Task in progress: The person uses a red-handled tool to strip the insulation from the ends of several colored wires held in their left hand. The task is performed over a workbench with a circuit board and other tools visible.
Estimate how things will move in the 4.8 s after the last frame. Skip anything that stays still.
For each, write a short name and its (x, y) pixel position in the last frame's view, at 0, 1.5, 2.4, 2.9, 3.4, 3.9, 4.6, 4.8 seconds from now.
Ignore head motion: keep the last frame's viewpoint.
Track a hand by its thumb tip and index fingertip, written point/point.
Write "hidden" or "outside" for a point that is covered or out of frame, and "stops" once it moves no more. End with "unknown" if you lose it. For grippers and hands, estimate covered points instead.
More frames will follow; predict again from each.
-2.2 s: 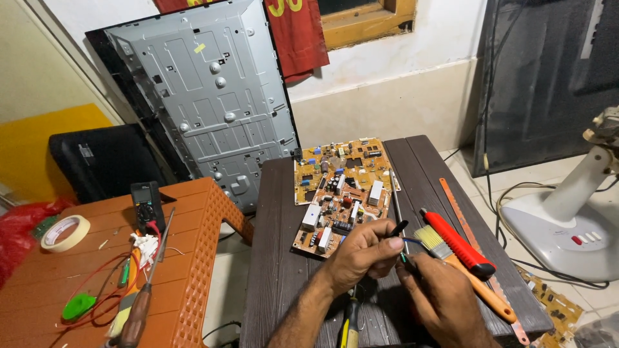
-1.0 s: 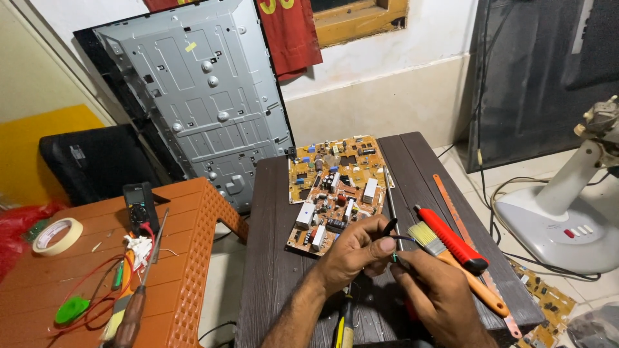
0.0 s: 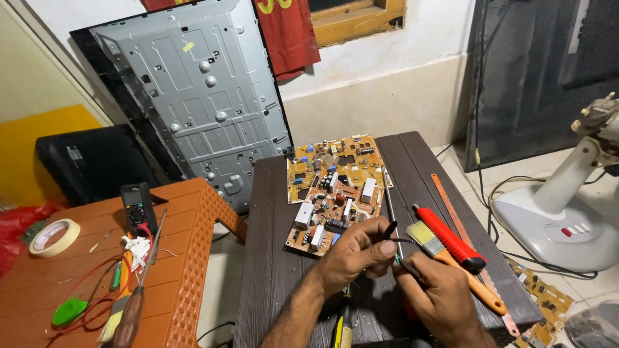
bundle of colored wires with black sleeve: (390, 237) (405, 254) (380, 208) (375, 206) (376, 207) (369, 208) (366, 214) (369, 214)
yellow-handled cutting pliers: (410, 270) (438, 267) (437, 247) (404, 236) (401, 235) (396, 232) (397, 236) (398, 238)
left hand: (394, 247)/(388, 251) (405, 264)/(402, 270) (384, 214)/(381, 230) (379, 211)/(374, 227) (381, 210)/(374, 228) (374, 216)/(372, 221) (389, 217)/(365, 229) (391, 215)/(370, 230)
right hand: (398, 270)/(412, 285) (410, 272)/(413, 284) (423, 252)/(411, 245) (397, 245)/(399, 242) (391, 240)/(399, 244) (383, 239)/(386, 246) (386, 239)/(379, 243) (387, 241)/(383, 241)

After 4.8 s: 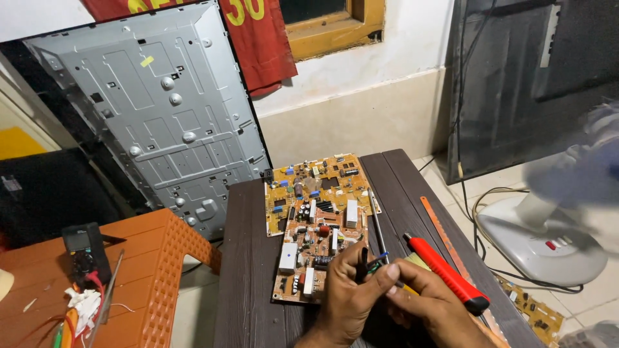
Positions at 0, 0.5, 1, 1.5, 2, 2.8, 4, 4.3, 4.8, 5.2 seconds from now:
bundle of colored wires with black sleeve: (368, 266) (376, 265) (372, 263) (367, 253) (385, 266) (383, 263) (386, 262) (389, 264) (395, 266) (388, 269)
yellow-handled cutting pliers: (399, 283) (403, 283) (401, 280) (400, 285) (421, 286) (424, 272) (402, 280) (401, 280) (404, 282) (407, 288)
left hand: (395, 267)/(371, 286) (400, 263)/(379, 284) (379, 271)/(373, 279) (372, 260)/(374, 266) (389, 276)/(392, 283) (385, 271)/(392, 275) (393, 271)/(396, 279) (394, 272)/(386, 290) (399, 276)/(384, 291) (391, 278)/(390, 286)
right hand: (386, 289)/(381, 287) (388, 286)/(384, 281) (386, 289)/(392, 291) (387, 291)/(386, 290) (398, 287)/(395, 270) (404, 275)/(393, 274) (393, 281)/(385, 268) (394, 283)/(394, 285) (397, 282)/(401, 287) (397, 291)/(396, 297)

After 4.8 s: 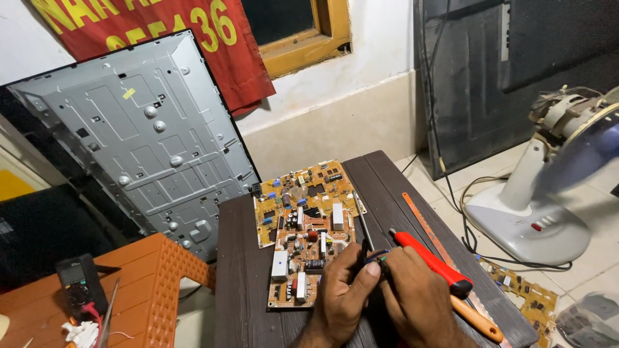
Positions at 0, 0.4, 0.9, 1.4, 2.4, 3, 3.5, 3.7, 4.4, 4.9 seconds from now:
bundle of colored wires with black sleeve: (371, 256) (367, 260) (358, 262) (365, 280) (371, 270) (369, 274) (365, 259) (349, 252) (354, 261) (365, 273)
yellow-handled cutting pliers: (387, 273) (389, 278) (386, 283) (394, 273) (426, 271) (415, 274) (419, 277) (433, 277) (407, 285) (391, 287)
left hand: (375, 264)/(364, 281) (369, 268)/(370, 276) (363, 270)/(354, 278) (383, 278)/(363, 299) (375, 277)/(375, 296) (376, 289)/(374, 280) (372, 266)/(371, 274) (356, 259)/(356, 259) (361, 267)/(347, 279) (373, 275)/(366, 285)
right hand: (380, 273)/(385, 278) (380, 282)/(380, 287) (369, 291)/(378, 293) (382, 266)/(379, 273) (389, 273)/(388, 274) (392, 273)/(394, 281) (392, 279)/(390, 283) (407, 297)/(394, 269) (392, 294)/(378, 283) (375, 296)/(374, 308)

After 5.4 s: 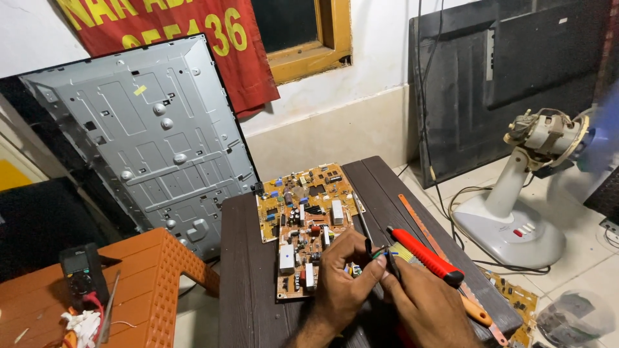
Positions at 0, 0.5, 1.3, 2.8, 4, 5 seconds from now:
left hand: (382, 255)/(372, 267) (384, 261)/(381, 264) (386, 260)/(383, 260) (383, 259)/(371, 272) (379, 256)/(380, 267) (384, 258)/(379, 271)
right hand: (383, 272)/(391, 286) (394, 275)/(394, 277) (387, 270)/(382, 269) (381, 269)/(377, 251) (388, 269)/(382, 251) (396, 279)/(390, 243)

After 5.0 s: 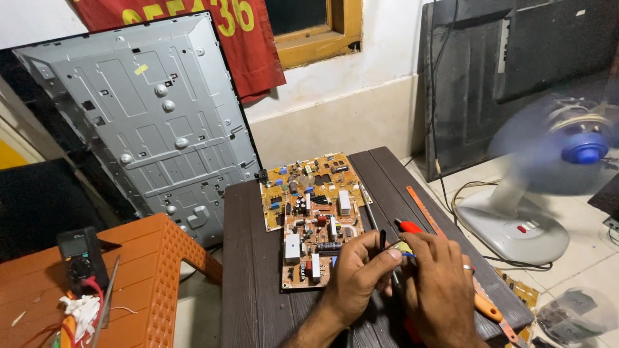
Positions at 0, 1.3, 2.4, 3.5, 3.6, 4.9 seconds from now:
bundle of colored wires with black sleeve: (388, 248) (393, 255) (393, 253) (389, 247) (391, 247) (404, 269)
yellow-handled cutting pliers: (408, 266) (411, 273) (413, 265) (456, 298) (490, 294) (427, 287)
left hand: (400, 251)/(393, 264) (407, 260)/(394, 271) (404, 259)/(394, 267) (402, 256)/(394, 263) (400, 257)/(392, 266) (417, 272)/(409, 276)
right hand: (407, 272)/(402, 235) (408, 268)/(398, 242) (412, 269)/(397, 253) (458, 307)/(421, 274) (513, 297)/(450, 253) (423, 301)/(414, 282)

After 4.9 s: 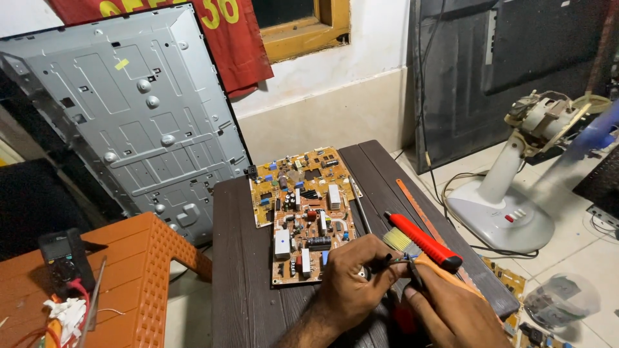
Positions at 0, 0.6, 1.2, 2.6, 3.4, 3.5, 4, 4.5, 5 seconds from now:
bundle of colored wires with black sleeve: (392, 261) (389, 259) (384, 249) (380, 254) (391, 266) (391, 265) (396, 271) (401, 272) (394, 254)
yellow-handled cutting pliers: (416, 277) (414, 273) (410, 271) (405, 268) (412, 277) (411, 277) (414, 279) (414, 274) (416, 269)
left hand: (404, 263)/(396, 267) (400, 259)/(390, 270) (398, 254)/(394, 256) (391, 260)/(374, 272) (405, 266)/(380, 281) (404, 265)/(380, 281) (402, 274)/(384, 285) (395, 276)/(384, 288) (401, 259)/(394, 272)
right hand: (412, 292)/(403, 273) (404, 280)/(397, 276) (400, 282)/(382, 251) (384, 265)/(387, 270) (389, 276)/(387, 285) (387, 274)/(395, 287) (400, 277)/(413, 283) (404, 277)/(406, 276) (398, 275)/(410, 301)

